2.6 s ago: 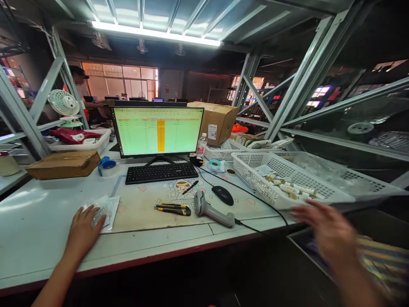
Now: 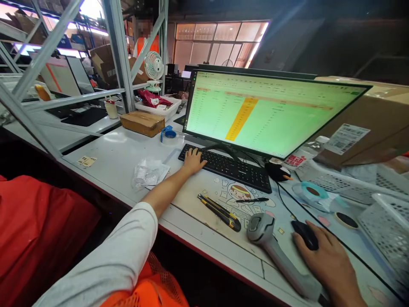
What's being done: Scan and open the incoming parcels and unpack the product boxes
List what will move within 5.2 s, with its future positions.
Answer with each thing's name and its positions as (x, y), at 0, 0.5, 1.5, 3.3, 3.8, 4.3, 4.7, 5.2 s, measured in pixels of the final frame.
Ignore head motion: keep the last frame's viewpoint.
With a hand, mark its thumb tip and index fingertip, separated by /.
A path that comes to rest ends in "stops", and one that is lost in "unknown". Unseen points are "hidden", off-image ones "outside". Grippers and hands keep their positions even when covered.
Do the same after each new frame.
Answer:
bubble-wrapped pink product: (144, 174) (144, 174) (144, 174) (144, 174) (146, 177) (135, 167) (130, 164) (130, 165)
black computer mouse: (305, 235) (306, 236) (306, 235) hidden hidden hidden (295, 233) (295, 233)
left hand: (208, 161)/(204, 154) (156, 161)/(156, 157) (159, 167)/(156, 166) unknown

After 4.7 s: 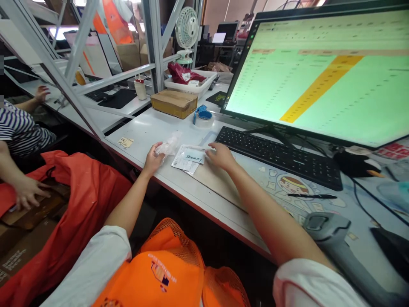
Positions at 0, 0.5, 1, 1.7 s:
white pouch with teal lettering: (192, 159) (191, 159) (195, 155) (201, 154)

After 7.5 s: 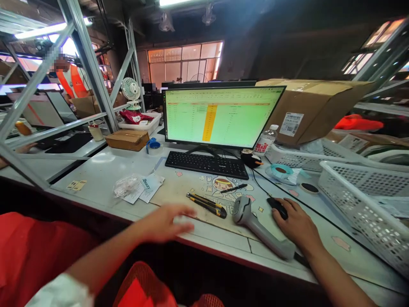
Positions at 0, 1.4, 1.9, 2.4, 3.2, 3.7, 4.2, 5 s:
left hand: (192, 209)/(193, 198) (187, 171)/(183, 161) unknown

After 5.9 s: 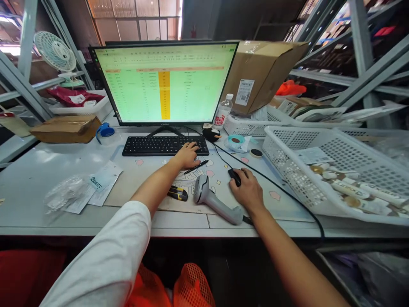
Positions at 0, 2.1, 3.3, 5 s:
bubble-wrapped pink product: (66, 194) (64, 196) (99, 176) hidden
left hand: (200, 162)/(195, 162) (64, 205)/(56, 199) (94, 188)/(109, 198) unknown
right hand: (233, 179)/(233, 171) (162, 160)/(159, 148) (116, 180)/(121, 158) unknown

